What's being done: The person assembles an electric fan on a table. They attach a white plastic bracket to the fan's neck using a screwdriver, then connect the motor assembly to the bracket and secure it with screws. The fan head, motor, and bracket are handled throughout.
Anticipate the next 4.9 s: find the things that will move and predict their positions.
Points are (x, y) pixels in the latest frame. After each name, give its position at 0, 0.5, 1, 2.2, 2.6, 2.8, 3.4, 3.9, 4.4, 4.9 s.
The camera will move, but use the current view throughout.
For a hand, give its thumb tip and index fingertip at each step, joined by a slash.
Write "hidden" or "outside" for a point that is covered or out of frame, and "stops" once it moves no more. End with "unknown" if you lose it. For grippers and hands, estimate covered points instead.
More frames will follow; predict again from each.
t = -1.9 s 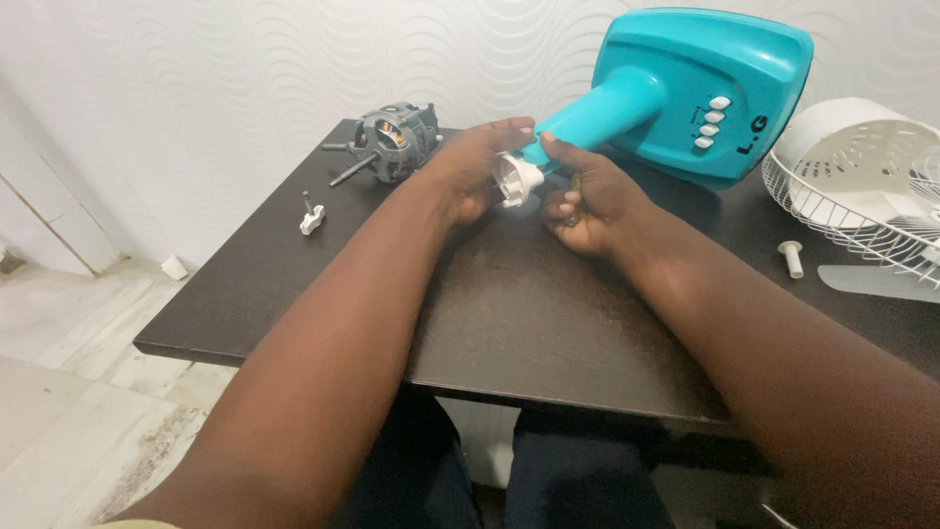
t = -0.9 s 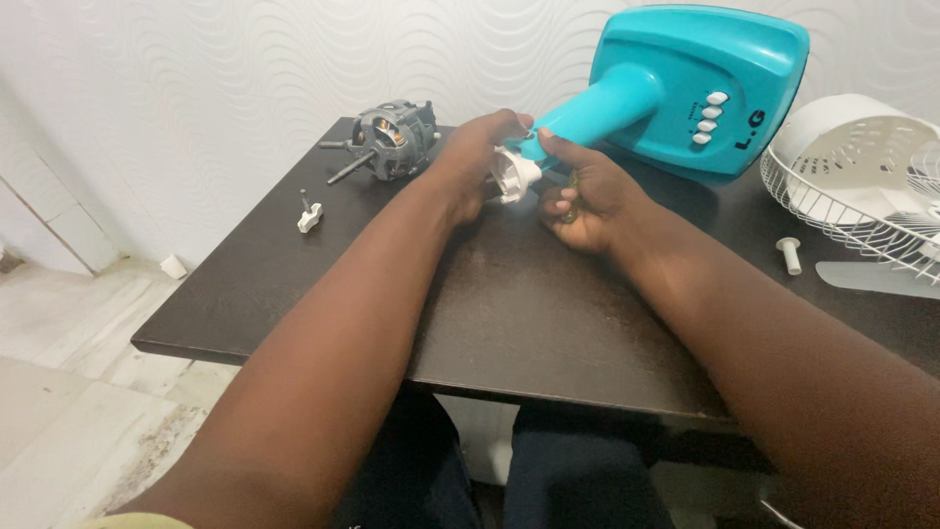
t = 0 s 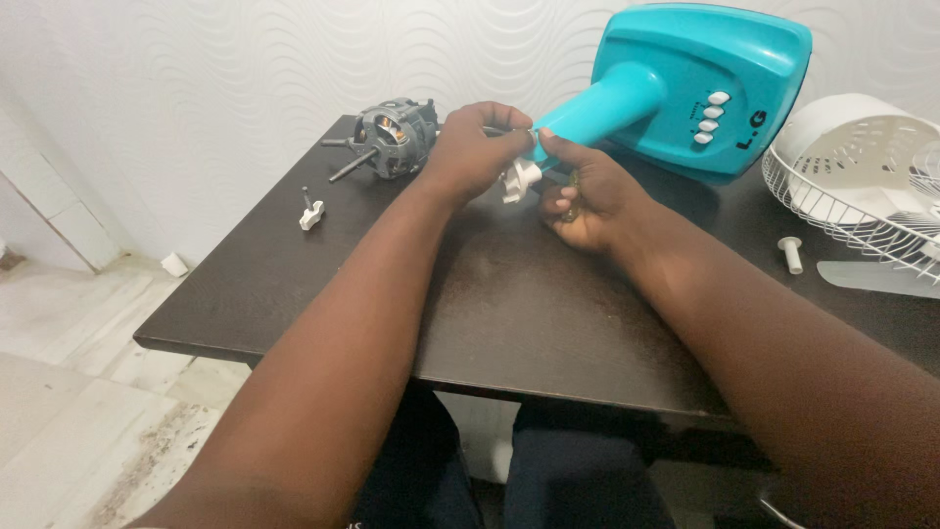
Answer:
teal fan base with neck: (679, 91) (679, 92) (679, 91) (677, 85) (672, 84) (662, 77) (615, 66) (572, 73) (590, 68) (654, 83)
white plastic bracket: (520, 179) (519, 178) (519, 176) (524, 162) (525, 160) (521, 154) (496, 142) (486, 164) (488, 168) (493, 181)
yellow-handled screwdriver: (573, 197) (573, 196) (572, 195) (572, 198) (571, 201) (572, 198) (582, 174) (543, 149) (554, 150) (580, 119)
left hand: (526, 138)/(524, 126) (529, 134)/(525, 122) (523, 134)/(521, 122) (546, 197)/(525, 123) (539, 171)/(524, 126) (536, 159)/(517, 126) (526, 144)/(503, 153) (499, 125)/(499, 145) (501, 129)/(500, 148) (515, 147)/(513, 165)
right hand: (546, 133)/(541, 149) (544, 130)/(537, 147) (546, 131)/(543, 149) (567, 114)/(544, 147) (561, 118)/(549, 154) (570, 112)/(554, 147) (584, 129)/(551, 143) (536, 163)/(551, 146) (556, 153)/(556, 133) (549, 126)/(561, 117)

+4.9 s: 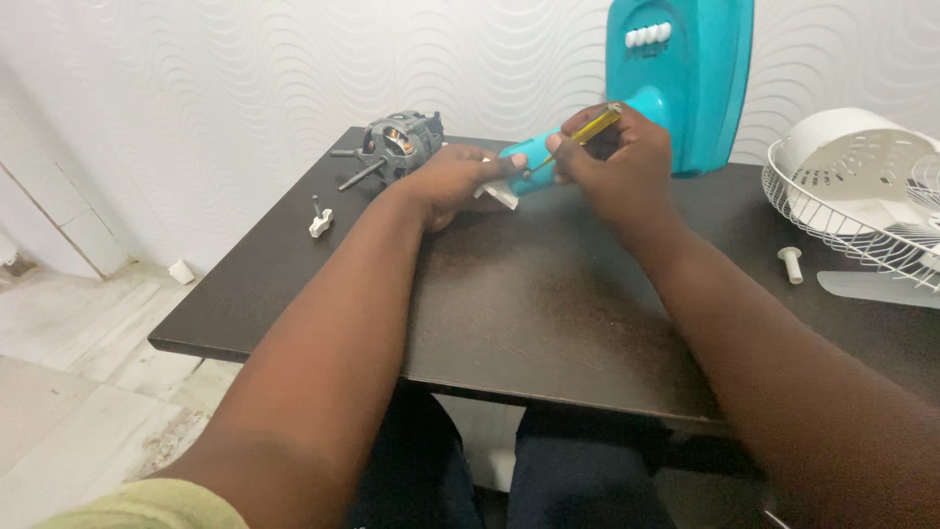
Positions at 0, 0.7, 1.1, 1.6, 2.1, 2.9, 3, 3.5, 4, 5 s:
yellow-handled screwdriver: (585, 134) (588, 167) (569, 145) (582, 159) (584, 164) (578, 159) (585, 155) (585, 169) (582, 146) (586, 155)
right hand: (554, 140)/(566, 132) (547, 151)/(586, 173) (542, 169)/(553, 147) (533, 160)/(558, 154) (549, 157)/(579, 170) (540, 158)/(573, 166) (546, 155)/(568, 151) (553, 161)/(586, 179) (558, 157)/(563, 146) (555, 151)/(576, 136)

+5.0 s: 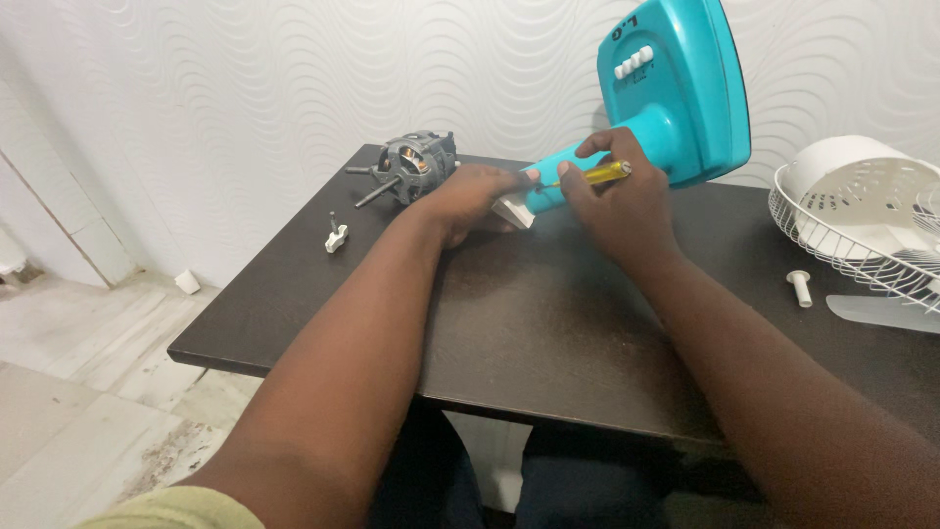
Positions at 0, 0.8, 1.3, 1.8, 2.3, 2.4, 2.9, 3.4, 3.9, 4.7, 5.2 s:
teal fan base with neck: (661, 113) (661, 113) (662, 114) (668, 114) (667, 112) (664, 112) (662, 111) (661, 112) (651, 111) (614, 105) (660, 112)
yellow-handled screwdriver: (596, 175) (593, 180) (600, 174) (590, 170) (599, 174) (598, 171) (604, 174) (598, 167) (595, 157) (609, 149) (611, 149)
right hand: (566, 170)/(587, 156) (553, 176)/(571, 178) (570, 162)/(591, 167) (562, 172)/(589, 184) (559, 174)/(579, 176) (562, 170)/(577, 171) (568, 166)/(593, 158) (569, 167)/(591, 181) (562, 165)/(570, 161) (576, 143)/(576, 156) (577, 150)/(589, 154)

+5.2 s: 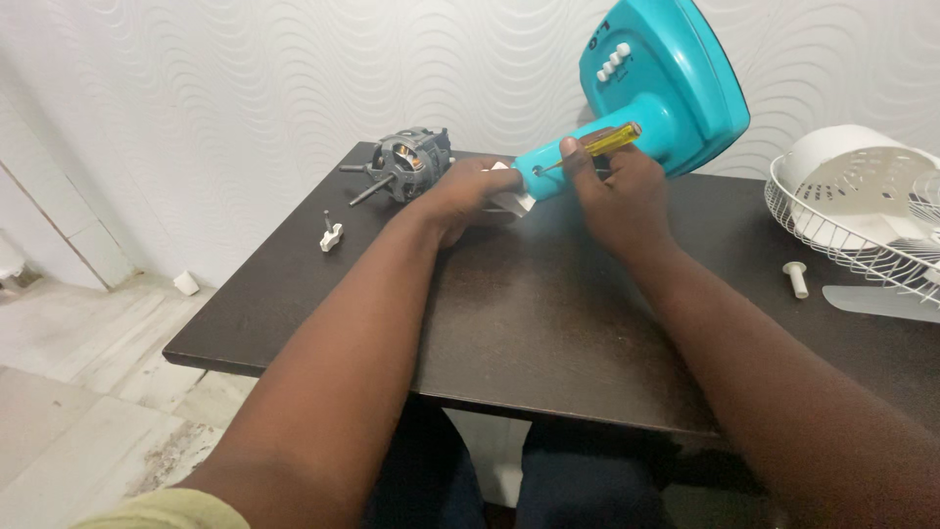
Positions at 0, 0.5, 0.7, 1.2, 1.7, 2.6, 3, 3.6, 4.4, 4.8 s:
yellow-handled screwdriver: (602, 144) (583, 158) (582, 152) (580, 167) (593, 174) (586, 161) (599, 173) (597, 174) (600, 169) (590, 147)
right hand: (568, 146)/(580, 150) (545, 169)/(555, 170) (557, 165)/(574, 165) (540, 170)/(559, 170) (556, 167)/(575, 166) (555, 175)/(556, 172) (560, 160)/(584, 164) (557, 166)/(587, 177) (559, 163)/(588, 181) (552, 159)/(571, 145)

